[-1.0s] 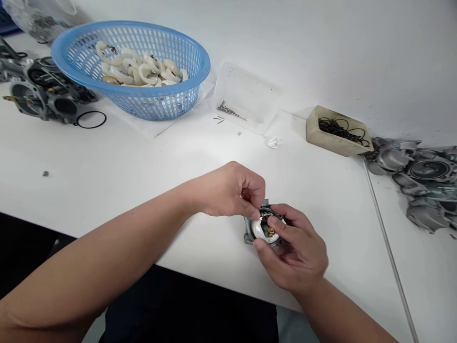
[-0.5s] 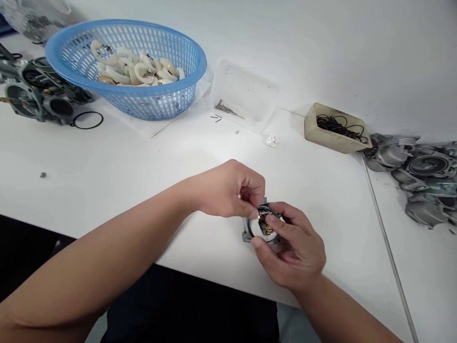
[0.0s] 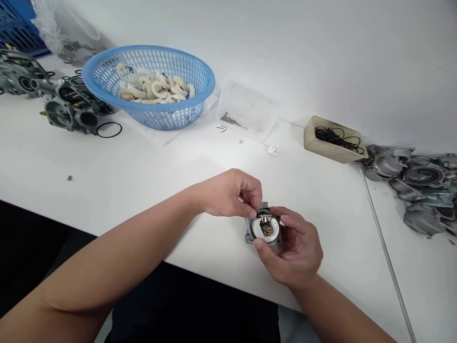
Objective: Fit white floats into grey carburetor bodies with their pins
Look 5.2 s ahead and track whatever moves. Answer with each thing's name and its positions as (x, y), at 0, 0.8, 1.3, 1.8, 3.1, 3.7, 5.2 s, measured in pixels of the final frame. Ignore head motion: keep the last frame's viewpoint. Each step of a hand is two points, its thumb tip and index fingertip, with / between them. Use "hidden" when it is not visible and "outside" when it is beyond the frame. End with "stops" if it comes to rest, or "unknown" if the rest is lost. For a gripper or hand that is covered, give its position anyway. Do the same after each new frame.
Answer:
grey carburetor body with white float: (264, 229) (268, 220) (331, 218) outside (438, 255) (438, 255) hidden
grey carburetor body: (70, 112) (70, 112) (70, 112) (70, 112) (70, 112) (70, 112) (65, 99)
left hand: (255, 216)/(254, 211) (256, 229)/(269, 196) (263, 223)/(268, 191) (265, 217)/(268, 193) (268, 208)/(265, 191) (239, 160)/(240, 163) (75, 109)/(65, 103)
right hand: (259, 240)/(282, 218) (257, 236)/(285, 204) (317, 222)/(369, 203) outside (396, 240)/(454, 233) (230, 199)/(226, 182) unknown

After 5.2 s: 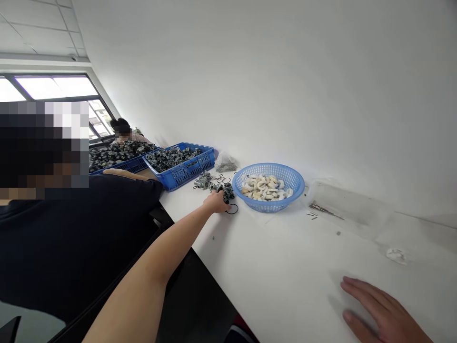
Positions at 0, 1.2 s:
grey carburetor body: (226, 192) outside
left hand: (226, 197)/(222, 193) (443, 333)/(430, 302)

